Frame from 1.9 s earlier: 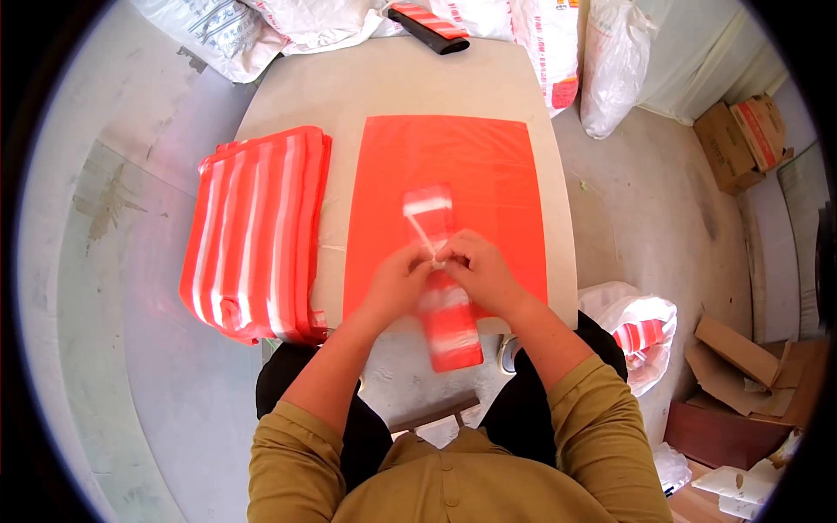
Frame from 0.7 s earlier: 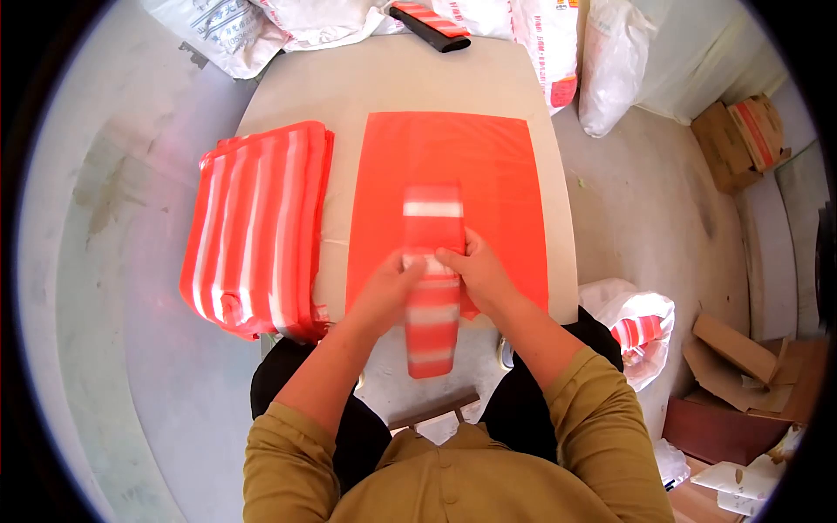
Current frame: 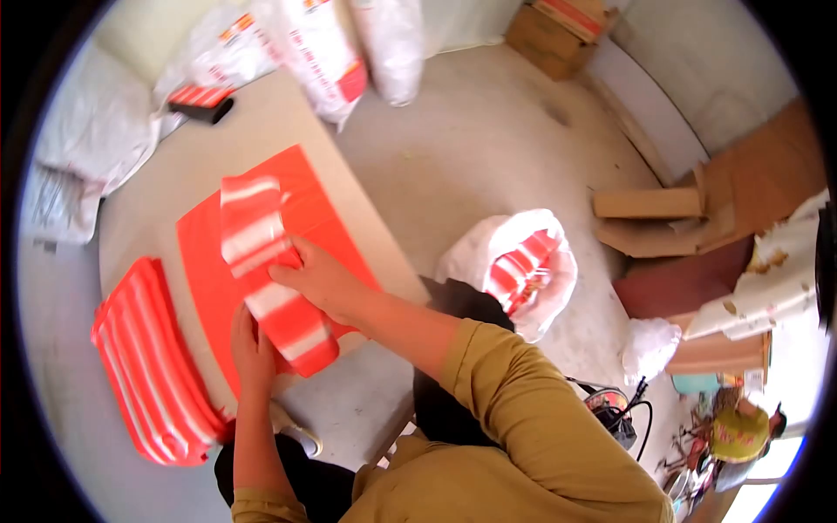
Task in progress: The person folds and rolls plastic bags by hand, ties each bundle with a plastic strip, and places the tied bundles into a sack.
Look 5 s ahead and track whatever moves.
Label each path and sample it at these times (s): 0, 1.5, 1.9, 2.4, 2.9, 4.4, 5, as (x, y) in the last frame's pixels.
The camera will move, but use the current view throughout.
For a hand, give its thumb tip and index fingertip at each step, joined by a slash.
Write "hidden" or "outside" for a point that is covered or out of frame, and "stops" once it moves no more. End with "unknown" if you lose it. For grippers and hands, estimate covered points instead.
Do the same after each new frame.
tied bundle of red-and-white striped bags: (271, 275) (525, 265) (523, 265) (530, 254) (514, 272) stops
red-and-white striped plastic bags: (150, 366) (150, 366) (150, 366) (150, 366) (150, 366) (154, 379) (153, 390)
left hand: (264, 322)/(252, 302) (278, 335)/(264, 309) (275, 338)/(262, 309) (278, 335)/(263, 310) (283, 340)/(269, 316) (174, 444)/(161, 438) (182, 460)/(165, 449)
right hand: (271, 270)/(271, 245) (508, 257)/(522, 241) (523, 246)/(537, 230) (483, 293)/(495, 270) (501, 251)/(500, 245) (291, 365)/(280, 358) (291, 367)/(280, 361)

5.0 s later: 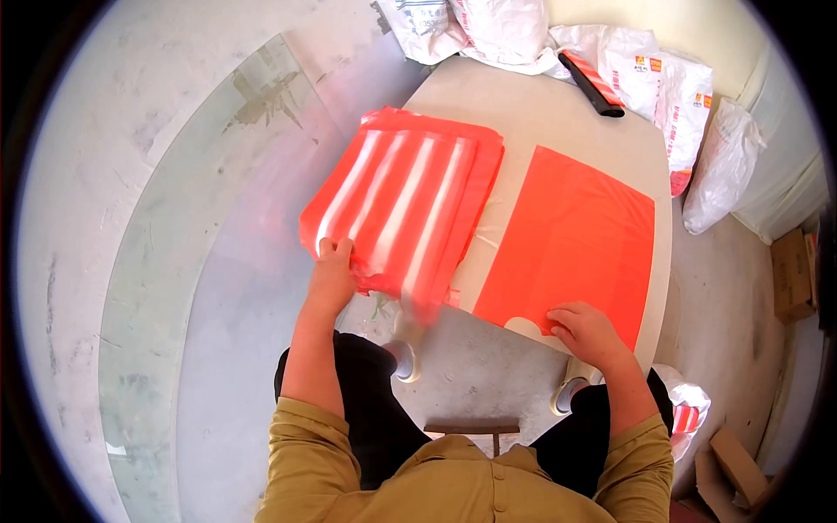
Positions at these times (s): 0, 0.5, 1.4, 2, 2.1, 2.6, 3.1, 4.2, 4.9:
red-and-white striped plastic bags: (395, 209) (394, 209) (427, 214) (449, 232) (453, 234) (504, 269) (508, 274) (505, 264) (507, 260)
left hand: (352, 274)/(349, 251) (344, 255)/(342, 253) (434, 270)/(434, 264) (468, 303)/(472, 301) (470, 308)/(476, 308) (518, 371)/(524, 368) (531, 385)/(548, 381) (582, 345)/(581, 305) (576, 309)/(573, 304)
right hand: (556, 330)/(552, 318) (553, 328)/(549, 314) (526, 260)/(529, 240) (524, 271)/(521, 261) (529, 271)/(526, 264) (585, 300)/(583, 293) (596, 310)/(590, 300) (595, 311)/(589, 299) (593, 311)/(592, 291)

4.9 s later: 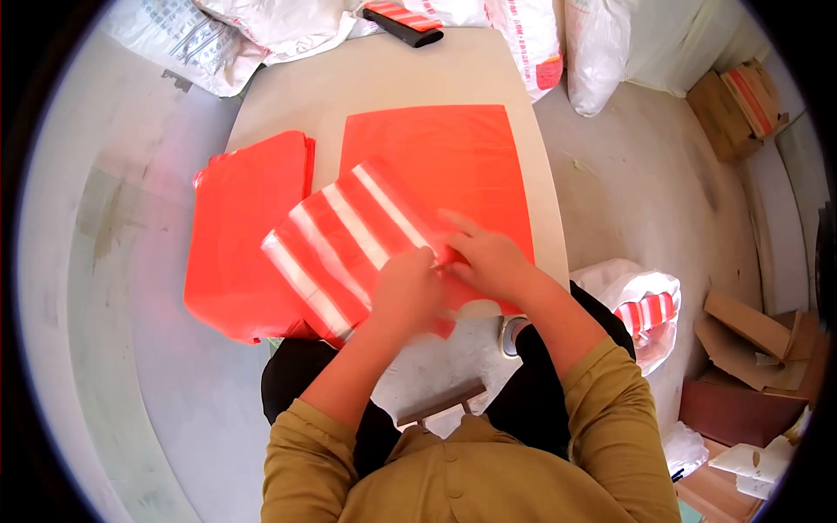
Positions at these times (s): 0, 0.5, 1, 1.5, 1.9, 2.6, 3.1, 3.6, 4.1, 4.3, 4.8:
red-and-white striped plastic bags: (356, 248) (360, 262) (362, 261) (397, 253) (383, 34) (410, 222) (414, 220) (419, 221) (413, 217) (409, 218) (406, 220)
left hand: (432, 271)/(427, 267) (353, 234)/(357, 228) (321, 215)/(322, 220) (299, 181)/(301, 154) (255, 60)/(250, 28) (350, 278)/(338, 260) (371, 261)/(358, 232) (383, 266)/(374, 240) (390, 268)/(388, 243) (394, 267)/(393, 240) (399, 273)/(407, 254)
right hand: (454, 264)/(442, 243) (441, 322)/(438, 306) (397, 349)/(395, 328) (490, 287)/(478, 280) (562, 107)/(555, 92) (494, 286)/(490, 277) (524, 268)/(518, 235) (520, 266)/(517, 248) (478, 268)/(471, 254) (457, 270)/(448, 252) (434, 286)/(431, 272)

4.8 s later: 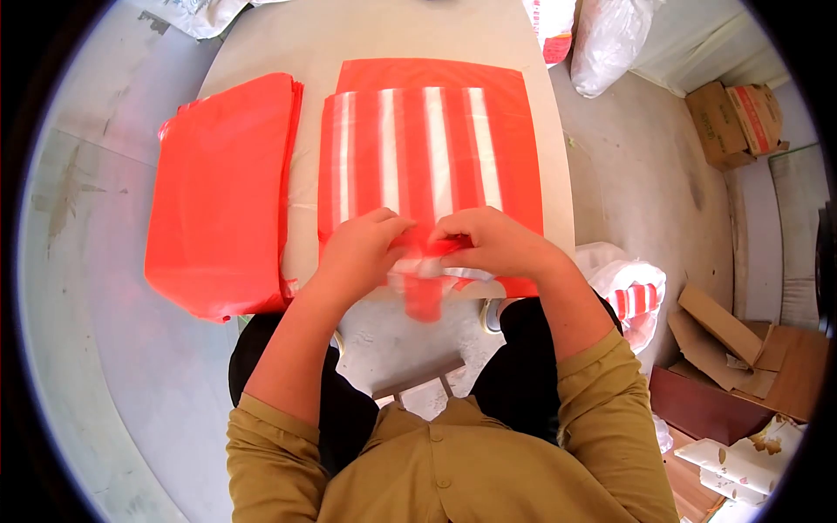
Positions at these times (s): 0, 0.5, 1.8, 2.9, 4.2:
left hand: (399, 247)/(409, 225) (382, 239)/(391, 220) (397, 250)/(398, 232) (399, 260)/(394, 250) (368, 273)/(373, 245)
right hand: (444, 266)/(440, 249) (422, 257)/(409, 236) (445, 291)/(430, 278) (416, 246)/(419, 233) (461, 252)/(444, 244)

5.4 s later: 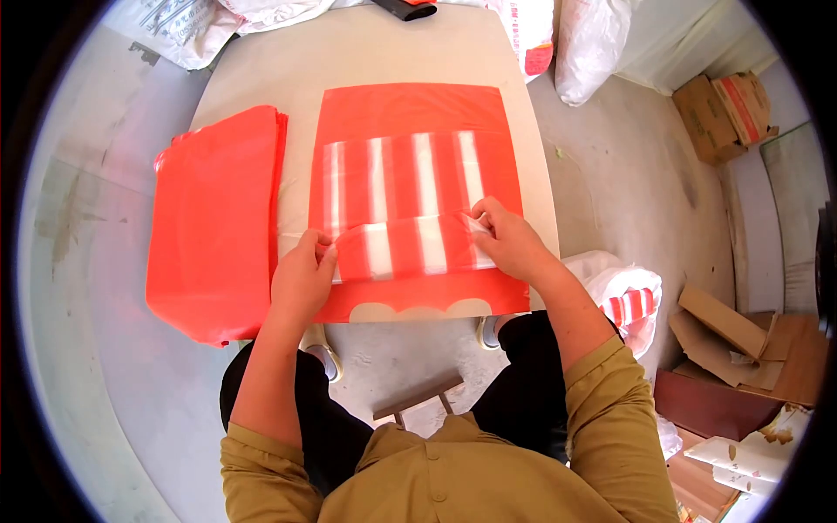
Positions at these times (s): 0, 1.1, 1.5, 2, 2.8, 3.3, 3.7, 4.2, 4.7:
red-and-white striped plastic bags: (403, 212) (403, 207) (402, 206) (417, 240) stops
left hand: (334, 250)/(325, 245) (348, 272)/(368, 237) (340, 269)/(362, 238) (335, 248)/(331, 227) (335, 234)/(332, 215) (386, 279)/(389, 234) (375, 292)/(377, 234) (342, 285)/(344, 230) (345, 282)/(363, 241)
right hand: (477, 233)/(477, 218) (472, 259)/(443, 236) (479, 252)/(447, 232) (502, 237)/(505, 232) (481, 237)/(477, 219) (437, 271)/(437, 216) (464, 286)/(450, 240) (468, 279)/(447, 243) (470, 275)/(445, 246)

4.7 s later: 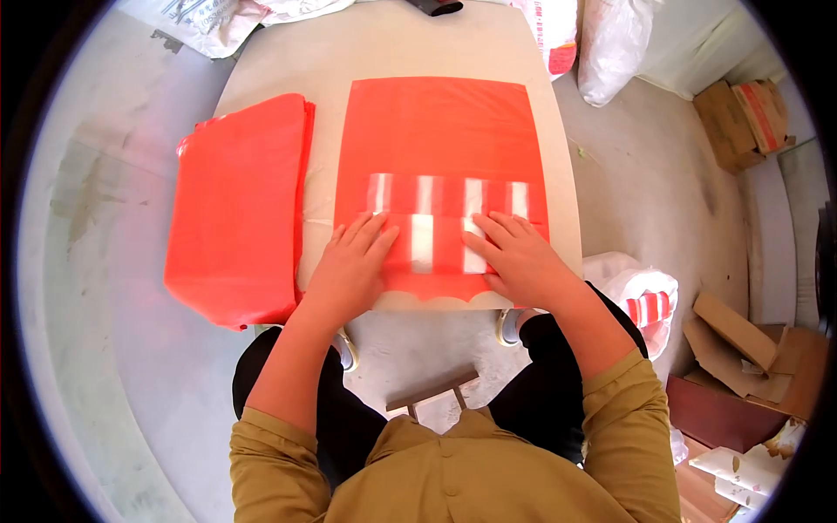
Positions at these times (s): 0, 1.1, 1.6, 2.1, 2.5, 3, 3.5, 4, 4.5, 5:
left hand: (370, 270)/(390, 229) (367, 248)/(390, 223) (370, 233)/(362, 211) (365, 234)/(360, 206) (402, 253)/(408, 210) (395, 243)/(406, 209) (384, 247)/(400, 217) (383, 255)/(403, 226) (311, 217)/(309, 197) (297, 196)/(296, 199)
right hand: (494, 268)/(471, 237) (490, 260)/(465, 231) (540, 229)/(540, 208) (525, 196)/(524, 179) (456, 247)/(443, 214) (462, 239)/(438, 203) (483, 220)/(461, 199) (509, 238)/(497, 193) (454, 245)/(455, 197) (448, 238)/(442, 195)

